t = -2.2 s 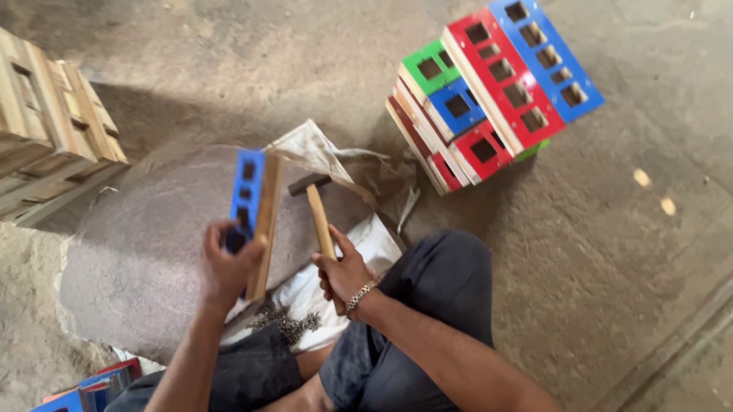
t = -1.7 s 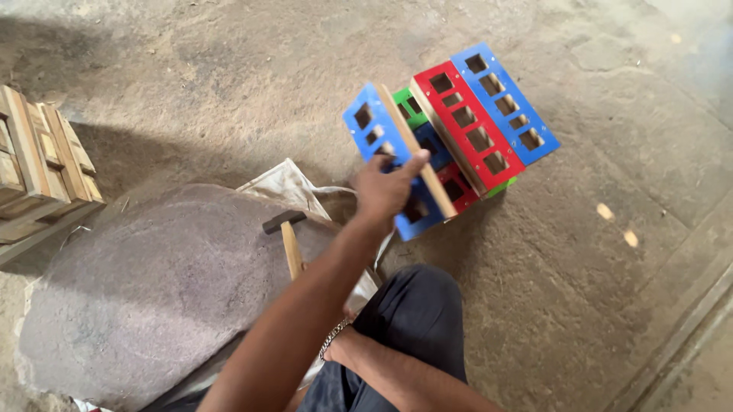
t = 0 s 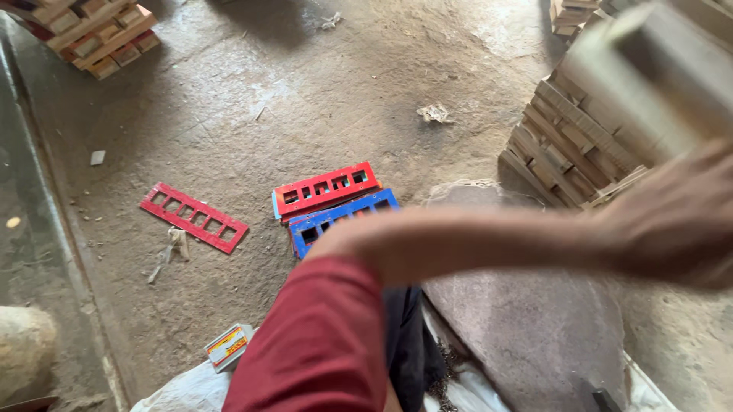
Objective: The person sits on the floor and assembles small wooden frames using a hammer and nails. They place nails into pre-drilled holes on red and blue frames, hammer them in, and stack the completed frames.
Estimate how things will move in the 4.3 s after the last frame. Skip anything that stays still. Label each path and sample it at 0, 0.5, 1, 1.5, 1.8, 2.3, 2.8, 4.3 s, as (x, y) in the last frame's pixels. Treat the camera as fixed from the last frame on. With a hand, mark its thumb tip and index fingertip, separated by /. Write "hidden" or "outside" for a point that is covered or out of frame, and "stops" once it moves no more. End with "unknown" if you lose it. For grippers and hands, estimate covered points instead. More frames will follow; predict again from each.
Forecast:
wooden-handled hammer: (605, 401) outside outside (575, 407) outside (564, 405) (528, 371) (497, 352)
open wooden box frame: (653, 92) (485, 295) (496, 304) (503, 294) (503, 294) (505, 295) (538, 328) (543, 330)
left hand: (729, 282)/outside (530, 370)/(525, 343) (505, 297)/(511, 284) (494, 297)/(514, 282) (494, 298)/(513, 281) (482, 297)/(511, 262) (482, 312)/(488, 293) (487, 320)/(492, 300)
right hand: (545, 379)/(542, 384) outside outside outside outside outside (497, 401)/(502, 408) (477, 368)/(483, 385)

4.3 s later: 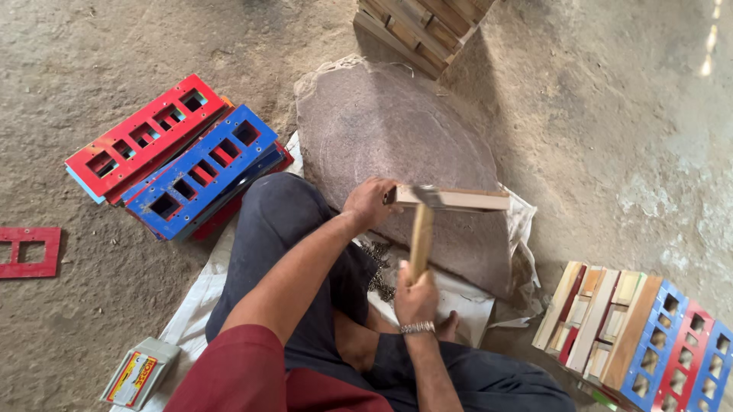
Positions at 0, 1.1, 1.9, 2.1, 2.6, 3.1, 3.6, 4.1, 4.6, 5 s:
wooden-handled hammer: (421, 238) (490, 277) (535, 220) (641, 302) (614, 274) (607, 278) (578, 261) (597, 266) (493, 257) (475, 277)
open wooden box frame: (449, 199) (394, 178) (382, 175) (382, 176) (383, 176) (382, 176) (382, 175) (382, 176) (382, 175) (383, 186)
left hand: (402, 210)/(399, 189) (349, 174)/(351, 149) (413, 174)/(413, 168) (412, 175)/(410, 169) (411, 177)/(412, 167) (412, 173)/(410, 167) (413, 173)/(411, 166) (411, 172)/(410, 166) (415, 172)/(414, 165) (417, 196)/(427, 169)
right hand: (410, 260)/(418, 270) (452, 290)/(453, 292) (497, 262)/(489, 258) (529, 275)/(521, 268) (518, 260)/(513, 264) (508, 258)/(502, 264) (493, 253)/(497, 264) (508, 250)/(509, 263) (447, 270)/(457, 278) (441, 279)/(446, 292)

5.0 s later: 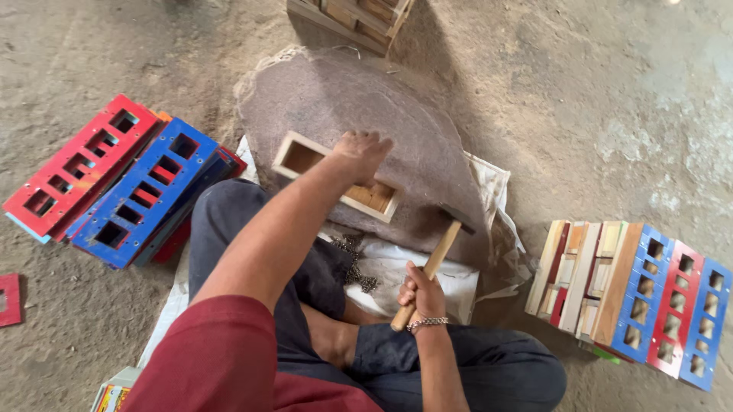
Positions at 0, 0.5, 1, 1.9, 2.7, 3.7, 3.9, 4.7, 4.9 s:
wooden-handled hammer: (439, 255) (441, 243) (431, 244) (431, 243) (405, 231) stops
open wooden box frame: (338, 176) (345, 171) (341, 164) (341, 164) (344, 159) (340, 156) (339, 153) (337, 155) (330, 158)
blue plate with cutouts: (145, 192) (145, 192) (145, 192) (215, 95) (350, 159) (344, 156) (342, 154) (340, 154) (352, 151)
left hand: (373, 181)/(380, 152) (344, 199)/(357, 148) (199, 183)/(186, 172) (220, 131)/(210, 121) (309, 157)/(286, 129) (278, 161)/(289, 121) (288, 166)/(273, 112) (299, 169)/(283, 144) (297, 167)/(283, 142)
right hand: (411, 262)/(418, 275) (408, 254)/(412, 262) (400, 255)/(413, 257) (401, 255)/(412, 257) (385, 186)/(430, 174) (394, 183)/(388, 130) (386, 188)/(403, 130) (372, 191)/(397, 132) (382, 188)/(409, 135)

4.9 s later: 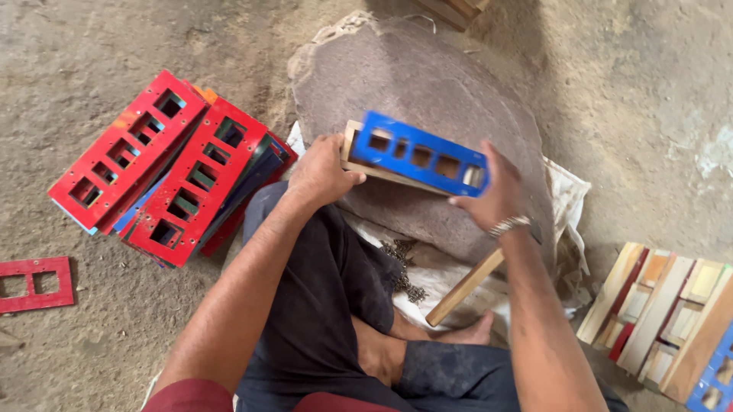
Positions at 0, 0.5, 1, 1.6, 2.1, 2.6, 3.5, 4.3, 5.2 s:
wooden-handled hammer: (478, 274) (478, 274) (524, 294) outside (554, 392) outside (522, 279) (499, 235) (499, 235)
open wooden box frame: (401, 169) (411, 157) (452, 183) (444, 168) (442, 164) (443, 164) (403, 156) (406, 165) (398, 166)
blue plate with cutouts: (420, 154) (518, 150) (518, 150) (518, 150) (518, 150) (518, 150) (518, 150) (514, 133) (403, 178)
left hand: (362, 177)/(347, 143) (355, 137)/(341, 129) (445, 197)/(447, 157) (433, 171)/(422, 162) (426, 169)/(418, 160) (424, 169)/(414, 160) (406, 194)/(404, 157) (390, 190)/(397, 136) (348, 142)/(337, 129)
right hand: (452, 203)/(493, 144) (488, 225)/(548, 215) (488, 283)/(486, 285) (504, 348)/(575, 320) (479, 337)/(531, 303) (500, 346)/(570, 337) (483, 275)/(507, 251) (510, 186)/(527, 185) (443, 206)/(455, 192)

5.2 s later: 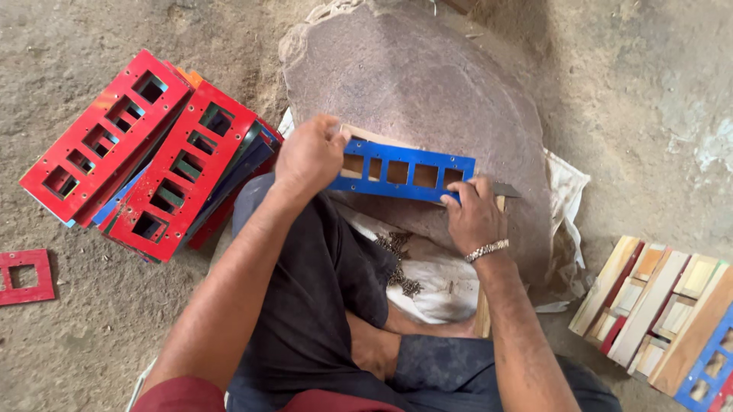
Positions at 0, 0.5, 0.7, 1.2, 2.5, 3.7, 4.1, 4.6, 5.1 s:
wooden-handled hammer: (493, 246) (493, 246) (493, 246) (493, 246) (493, 246) (569, 303) (580, 299) (589, 276) (594, 261)
open wooden box frame: (395, 158) (406, 173) stops
left hand: (342, 132)/(331, 118) (353, 149)/(354, 124) (345, 156)/(350, 112) (331, 172)/(363, 112) (388, 195)/(375, 190) (420, 281)/(420, 279) (464, 197)/(464, 189) (473, 169)/(474, 163) (472, 172)/(474, 169)
right hand: (441, 200)/(453, 186) (440, 225)/(464, 198) (445, 224)/(473, 189) (454, 213)/(465, 148) (484, 261)/(516, 238) (475, 292)/(506, 271) (479, 292)/(507, 273) (486, 282)/(499, 272) (506, 270)/(492, 249)

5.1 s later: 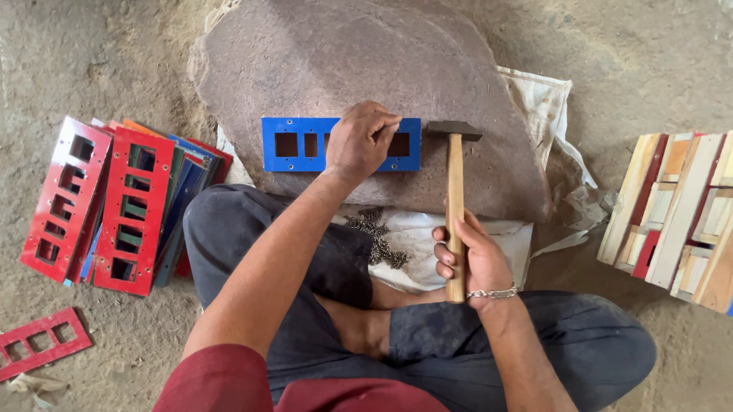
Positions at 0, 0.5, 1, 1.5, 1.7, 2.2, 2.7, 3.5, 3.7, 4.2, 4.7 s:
wooden-handled hammer: (456, 195) (428, 191) (418, 179) (416, 179) (417, 185) (389, 177) (432, 170) (469, 217) (478, 216) (493, 225) (493, 232)
open wooden box frame: (341, 147) (341, 147) (341, 147) (341, 147) (341, 147) (341, 147) (341, 147) (339, 152) (343, 149) (384, 154) (382, 157)
blue plate with cutouts: (341, 144) (341, 144) (341, 144) (341, 144) (341, 144) (341, 144) (341, 144) (338, 147) (343, 146) (384, 150) (382, 152)
left hand: (395, 126)/(397, 122) (390, 127)/(393, 122) (389, 126)/(378, 92) (388, 128)/(374, 91) (378, 127)/(369, 88) (368, 127)/(363, 97) (368, 125)/(364, 99) (308, 172)/(307, 112) (292, 183)/(294, 110) (335, 187)/(338, 115) (375, 258)/(379, 250)
right hand: (458, 220)/(447, 201) (429, 237)/(455, 200) (423, 229)/(442, 189) (424, 228)/(443, 190) (426, 228)/(450, 187) (422, 222)/(448, 184) (427, 225)/(454, 191) (460, 240)/(483, 208) (467, 234)/(486, 203) (481, 233)/(496, 206) (481, 236)/(497, 208)

